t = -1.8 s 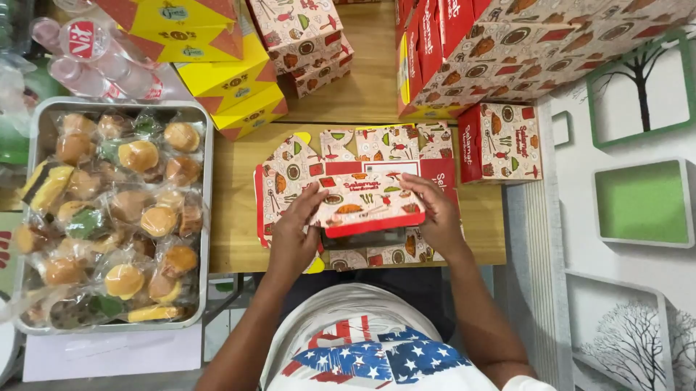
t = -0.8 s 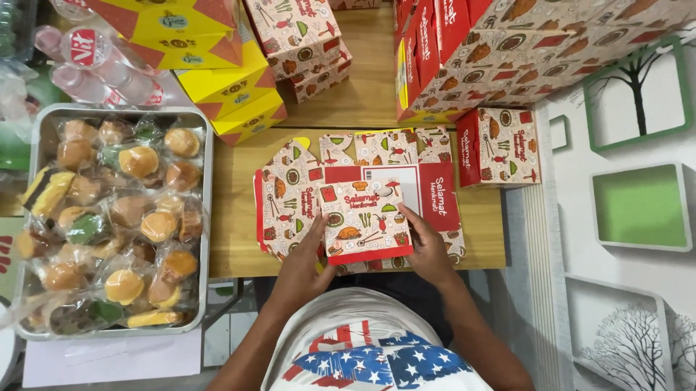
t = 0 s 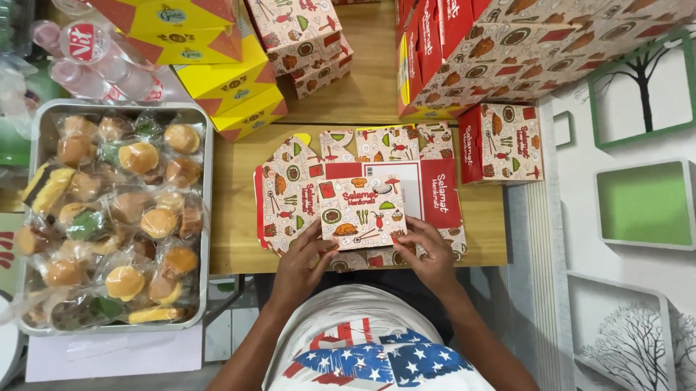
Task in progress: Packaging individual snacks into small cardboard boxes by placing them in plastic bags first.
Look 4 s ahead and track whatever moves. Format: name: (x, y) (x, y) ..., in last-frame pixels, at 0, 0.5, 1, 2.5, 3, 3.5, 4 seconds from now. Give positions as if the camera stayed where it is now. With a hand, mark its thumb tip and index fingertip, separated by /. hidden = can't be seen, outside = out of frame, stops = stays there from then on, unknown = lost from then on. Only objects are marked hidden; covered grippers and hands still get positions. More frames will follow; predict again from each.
red patterned cardboard snack box: (362, 213) (362, 213) (360, 213) (521, 148) (531, 130) stops
left hand: (338, 254)/(337, 246) (336, 254)/(334, 246) (338, 252)/(350, 222) (310, 219)/(280, 186) (311, 219)/(291, 191) stops
right hand: (396, 248)/(401, 239) (393, 251)/(396, 241) (390, 249)/(390, 236) (550, 175)/(527, 164) (551, 166)/(526, 168) (542, 197)/(536, 182) (493, 171)/(541, 147)

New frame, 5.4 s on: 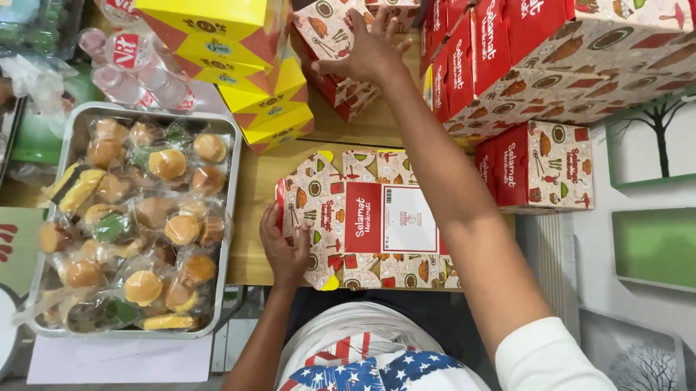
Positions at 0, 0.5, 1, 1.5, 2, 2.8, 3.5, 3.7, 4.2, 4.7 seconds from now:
red patterned cardboard snack box: (335, 35) (341, 43) (367, 82) (380, 232) (386, 234) (389, 236) (396, 230) (399, 228) (389, 230) (384, 231)
left hand: (303, 225)/(277, 206) (303, 224)/(277, 204) (302, 227)/(277, 204) (367, 274)/(347, 230) (356, 274)/(346, 234) (360, 268)/(354, 252) (348, 260)/(342, 229) (362, 222)/(338, 180) (359, 178)/(356, 166) (358, 209)/(343, 176)
right hand: (313, 66)/(353, 8) (317, 67)/(363, 11) (347, 112)/(409, 46) (394, 277)/(371, 213) (407, 248)/(383, 212) (395, 302)/(388, 246) (406, 207)/(413, 206) (410, 210)/(414, 208) (403, 209)/(402, 198) (394, 204)/(387, 194)

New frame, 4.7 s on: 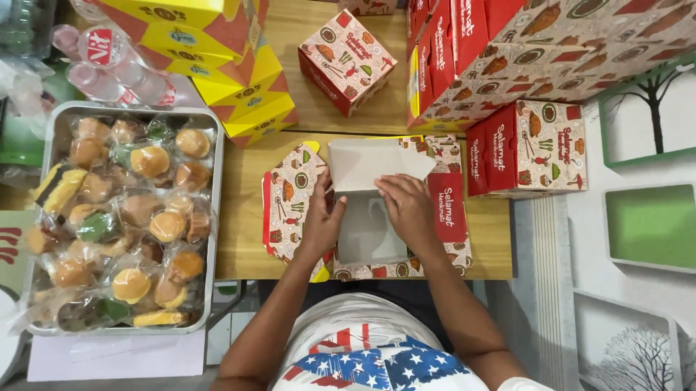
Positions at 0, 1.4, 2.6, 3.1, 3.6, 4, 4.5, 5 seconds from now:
small round bun in clear plastic: (167, 226) (267, 181) (365, 226) (365, 234) (390, 216) (390, 229) (378, 238) (377, 233)
left hand: (344, 199)/(328, 167) (229, 191)/(237, 189) (349, 195)/(368, 202) (358, 196)/(373, 193) (366, 229)/(370, 222) (368, 239)/(365, 251) (367, 221)/(367, 222) (357, 216)/(364, 223)
right hand: (383, 193)/(375, 183) (385, 230)/(380, 217) (380, 230)/(383, 246) (401, 221)/(393, 228) (414, 190)/(397, 189) (418, 205)/(403, 202) (395, 224)/(386, 207) (407, 219)/(427, 193)

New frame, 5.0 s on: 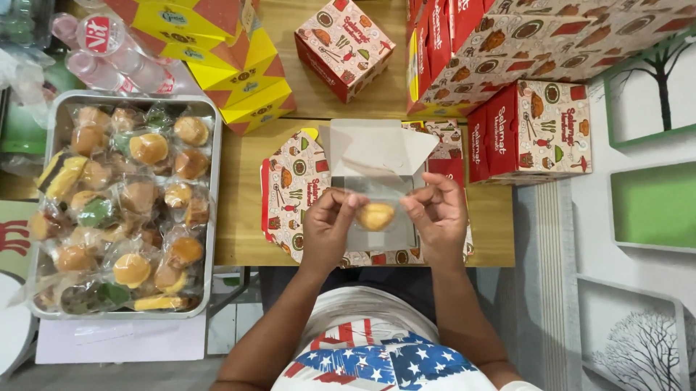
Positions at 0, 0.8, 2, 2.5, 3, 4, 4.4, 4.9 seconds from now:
small round bun in clear plastic: (376, 216) (361, 229) (382, 197) (351, 204) (351, 195) stops
small clear water bottle: (108, 74) (108, 74) (108, 74) (108, 74) (108, 74) (108, 74) (101, 67) (96, 61)
left hand: (355, 197)/(363, 204) (340, 193)/(344, 205) (306, 180)/(310, 178) (326, 194)/(324, 184) (339, 204)/(330, 182) (124, 79)/(99, 68) (109, 85)/(83, 50) (89, 66)/(73, 48)
right hand: (406, 202)/(427, 175) (388, 210)/(381, 203) (378, 214)/(385, 182) (365, 209)/(364, 186) (362, 222)/(360, 209) (383, 239)/(375, 218) (392, 240)/(384, 224) (394, 234)/(386, 221)

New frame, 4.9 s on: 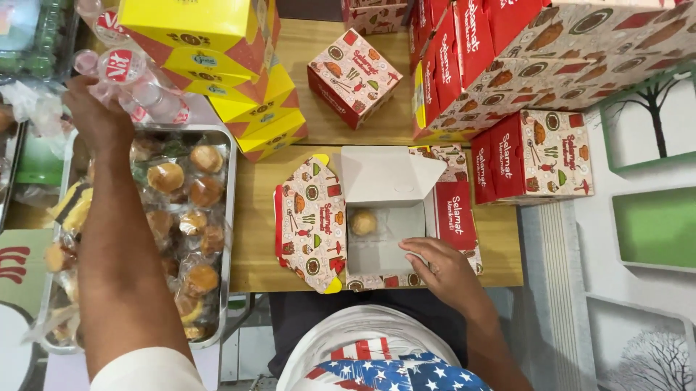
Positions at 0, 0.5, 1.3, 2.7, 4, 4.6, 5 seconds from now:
small clear water bottle: (117, 98) (62, 82) (396, 264) (396, 244) (417, 249) stops
golden round bun in clear plastic: (207, 159) (207, 159) (207, 159) (207, 159) (190, 155) (126, 162) (119, 171)
left hand: (109, 101)/(95, 85) (36, 80)/(1, 68) (396, 259)/(375, 213) (395, 251)/(389, 233) (212, 166)/(175, 148) (130, 170)/(94, 169) (116, 173)/(85, 170)
right hand: (410, 260)/(401, 246) (411, 258)/(402, 246) (388, 310)/(389, 248) (404, 275)/(395, 238) (443, 255)/(439, 230) (439, 257)/(433, 232) (438, 257)/(430, 234)

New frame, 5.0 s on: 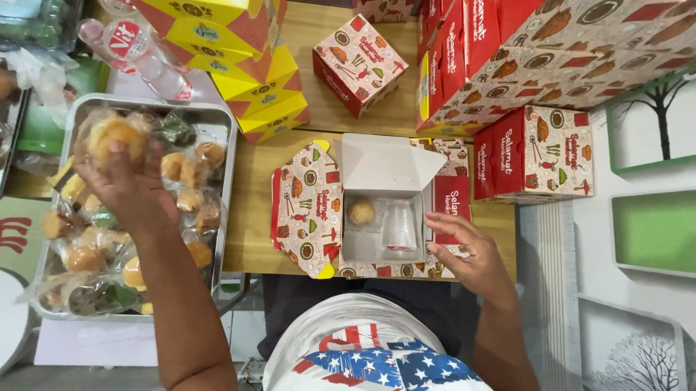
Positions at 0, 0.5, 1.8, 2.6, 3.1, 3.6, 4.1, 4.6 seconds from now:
golden round bun in clear plastic: (116, 141) (369, 223) (396, 211) (371, 225) (396, 237) (413, 223) (403, 234) (390, 220)
left hand: (113, 143)/(83, 138) (363, 217)/(369, 211) (381, 225)/(393, 209) (354, 192)/(379, 184) (397, 226)/(385, 181) (389, 225)/(384, 235) (385, 233)/(375, 206) (379, 205)/(381, 210)
right hand: (431, 248)/(425, 225) (402, 247)/(401, 212) (425, 216)/(419, 220) (401, 228)/(394, 236) (430, 198)/(419, 184) (467, 190)/(457, 176) (445, 197)/(433, 184) (421, 210)/(438, 186)

